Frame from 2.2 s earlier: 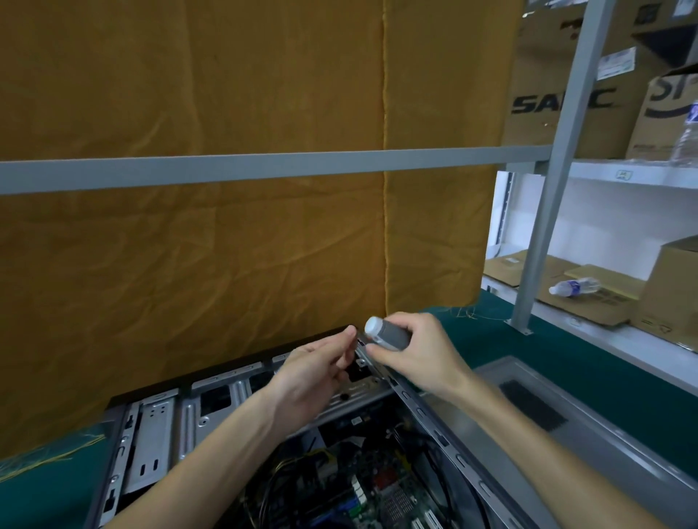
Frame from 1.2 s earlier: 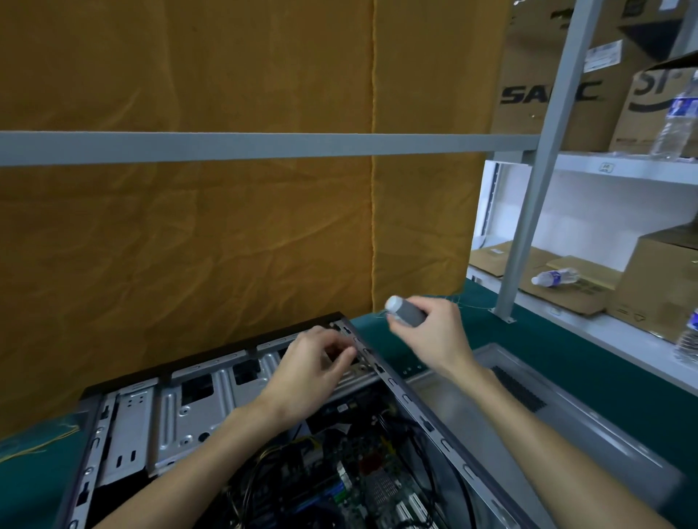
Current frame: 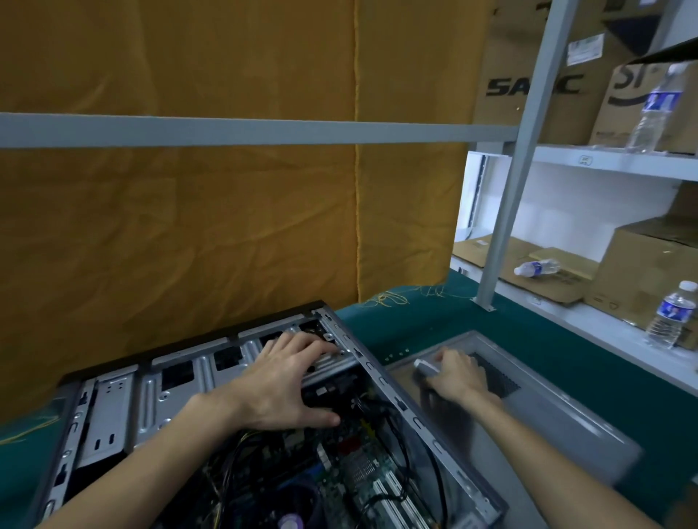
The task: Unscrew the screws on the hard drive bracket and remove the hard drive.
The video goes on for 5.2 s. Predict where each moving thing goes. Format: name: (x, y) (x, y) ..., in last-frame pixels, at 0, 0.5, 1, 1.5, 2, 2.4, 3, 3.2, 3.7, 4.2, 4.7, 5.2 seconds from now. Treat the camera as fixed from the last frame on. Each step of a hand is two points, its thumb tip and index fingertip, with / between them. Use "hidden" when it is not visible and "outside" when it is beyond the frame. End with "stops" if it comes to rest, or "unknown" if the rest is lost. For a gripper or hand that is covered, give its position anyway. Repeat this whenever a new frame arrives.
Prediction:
grey and white screwdriver: (438, 373) (448, 383) (457, 393) stops
hard drive: hidden hidden hidden hidden hidden hidden hidden hidden hidden (316, 390) (330, 425) (401, 404)
black drive cable: (401, 436) (401, 436) hidden hidden hidden hidden (390, 403) (401, 411) (382, 406) hidden hidden hidden
left hand: (341, 418)/(341, 344) (327, 402)/(334, 342) (328, 396)/(334, 342) (325, 395)/(334, 342) (324, 393)/(335, 339) (326, 396)/(335, 341) (325, 397)/(334, 344) (323, 397)/(334, 342) (329, 396)/(335, 345) (327, 401)/(337, 343) (298, 424)/(352, 358) (362, 413)/(409, 334)
right hand: (423, 379)/(434, 367) (342, 362)/(342, 368) (347, 383)/(336, 396) (347, 381)/(336, 395) (349, 386)/(341, 387) (350, 391)/(340, 387) (348, 388)/(336, 388) (346, 387)/(328, 389) (326, 429)/(333, 441) (319, 378)/(312, 376) (328, 434)/(328, 428) (444, 351)/(351, 403)

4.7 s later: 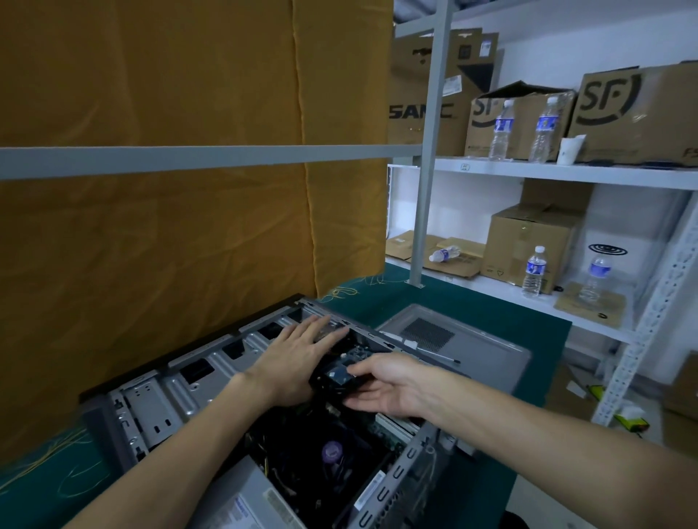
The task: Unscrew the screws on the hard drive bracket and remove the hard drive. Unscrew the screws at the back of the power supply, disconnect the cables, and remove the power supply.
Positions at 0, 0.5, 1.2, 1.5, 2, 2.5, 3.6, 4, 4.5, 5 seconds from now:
grey and white screwdriver: (416, 346) (416, 346) (416, 346) (416, 346) (416, 346) (407, 341) (366, 392) outside outside outside
hard drive: (345, 371) (402, 325) (414, 305) (424, 320) (425, 314) (434, 320) stops
open computer case: (284, 420) (284, 420) (284, 420) (284, 420) (284, 420) (284, 420) (284, 420) (284, 420) (298, 459) outside
left hand: (313, 385)/(348, 323) (370, 352)/(400, 281) (360, 316)/(354, 322) (360, 316)/(353, 321) (361, 317)/(356, 321) (361, 318)/(355, 319) (288, 327)/(316, 340) outside outside outside
right hand: (345, 377)/(343, 374) (424, 286)/(369, 336) (409, 316)/(417, 304) (419, 335)/(427, 313) (419, 329)/(427, 310) (388, 346)/(398, 338) (350, 385)/(352, 397) outside outside outside

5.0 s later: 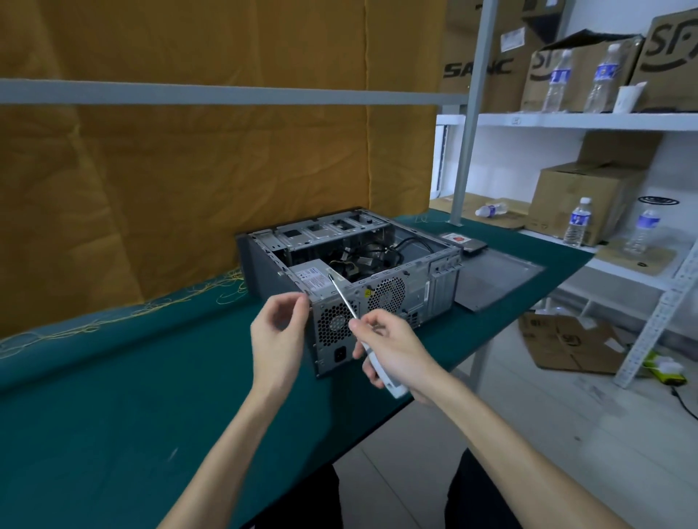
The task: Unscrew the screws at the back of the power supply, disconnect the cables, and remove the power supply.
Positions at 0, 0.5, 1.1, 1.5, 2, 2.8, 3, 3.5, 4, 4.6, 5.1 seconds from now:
grey and white screwdriver: (365, 340) (368, 373) (368, 361) (368, 363) (373, 347) (373, 352) (370, 347) (370, 352) (364, 361) (363, 354) (374, 344)
left hand: (304, 300)/(308, 298) (338, 314)/(351, 314) (336, 310)/(347, 315) (338, 306)/(353, 315) (347, 308)/(359, 318) (344, 316)/(361, 318) (351, 316)/(364, 319) (343, 321)/(355, 320) (340, 319)/(354, 315) (340, 312)/(351, 320) (333, 305)/(340, 310)
right hand: (350, 321)/(357, 334) (351, 349)/(348, 365) (348, 337)/(346, 358) (345, 344)/(352, 358) (365, 358)/(377, 359) (366, 351)/(363, 371) (367, 359)/(370, 364) (364, 356)/(369, 348) (357, 352)/(347, 375) (359, 363)/(364, 377) (373, 350)/(374, 343)

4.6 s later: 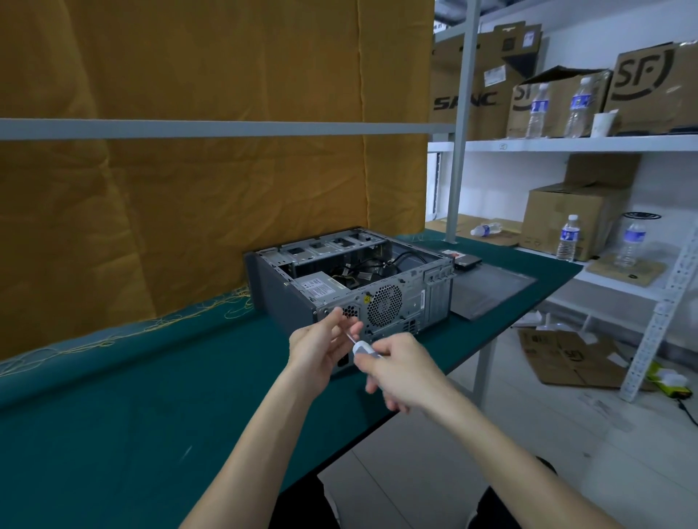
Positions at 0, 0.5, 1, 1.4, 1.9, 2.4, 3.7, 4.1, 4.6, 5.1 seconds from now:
grey and white screwdriver: (363, 350) (373, 341) (373, 343) (373, 348) (381, 368) (385, 402) (376, 398) (376, 400) (363, 408) (364, 406)
left hand: (342, 314)/(352, 322) (336, 308)/(342, 313) (338, 305)/(345, 310) (337, 306)/(345, 312) (324, 338)/(325, 336) (299, 376)/(297, 374) (330, 368)/(304, 368) (330, 371)/(306, 370) (329, 370)/(332, 387) (348, 375)/(355, 382)
right hand: (360, 356)/(365, 369) (372, 344)/(373, 339) (374, 353)/(380, 342) (380, 358)/(388, 346) (378, 372)/(381, 365) (382, 412)/(384, 403) (376, 402)/(374, 405) (375, 406)/(374, 409) (345, 401)/(343, 409) (363, 408)/(362, 377)

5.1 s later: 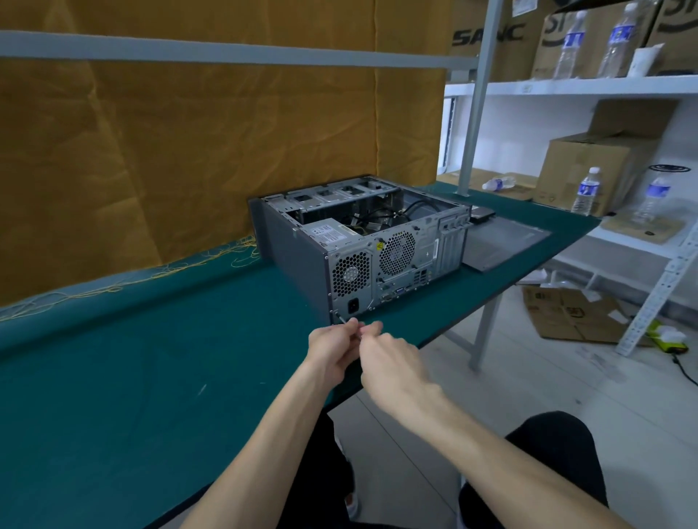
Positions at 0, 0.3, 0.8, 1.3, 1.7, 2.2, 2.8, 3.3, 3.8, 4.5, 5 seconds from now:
left hand: (359, 322)/(366, 328) (353, 320)/(371, 321) (358, 320)/(369, 322) (361, 320)/(368, 318) (359, 321)/(369, 316) (357, 323)/(372, 315) (356, 320)/(368, 315) (347, 319)/(350, 316) (345, 309)/(356, 308) (343, 313)/(351, 311) (328, 317)/(330, 318)
right hand: (375, 352)/(373, 324) (372, 335)/(367, 362) (377, 350)/(378, 365) (380, 359)/(383, 357) (376, 350)/(384, 359) (376, 351)/(383, 341) (381, 342)/(380, 357) (378, 352)/(387, 364) (385, 351)/(380, 334) (379, 344)/(395, 357) (378, 363)/(385, 351)

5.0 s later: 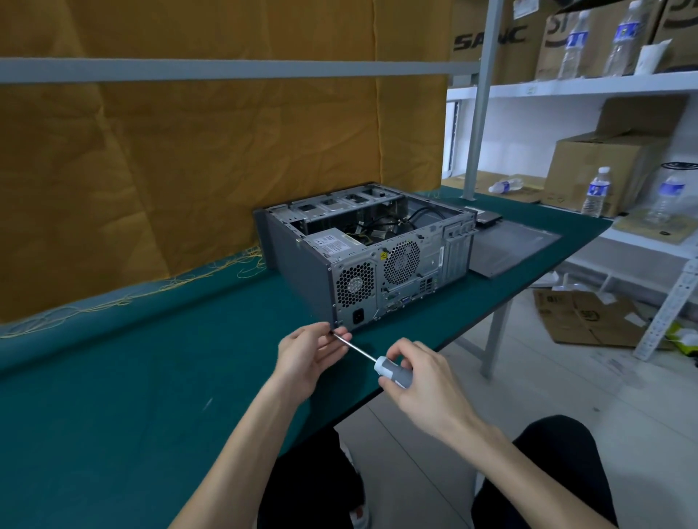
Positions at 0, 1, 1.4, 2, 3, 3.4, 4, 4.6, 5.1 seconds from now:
grey and white screwdriver: (382, 365) (409, 357) (412, 355) (416, 356) (417, 347) (415, 346) (424, 344) stops
small silver screw: (332, 332) (309, 347) stops
left hand: (331, 329)/(334, 329) (359, 335)/(362, 327) (375, 336)/(383, 322) (377, 335)/(384, 321) (396, 333)/(407, 324) (396, 345)/(410, 333) (396, 342)/(416, 325) (402, 349)/(415, 341) (400, 347)/(414, 337)
right hand: (383, 376)/(389, 363) (402, 359)/(412, 364) (404, 355)/(418, 364) (407, 350)/(411, 357) (411, 338)/(413, 351) (412, 342)/(429, 351) (431, 356)/(434, 356) (423, 356)/(439, 355) (424, 346)/(433, 351)

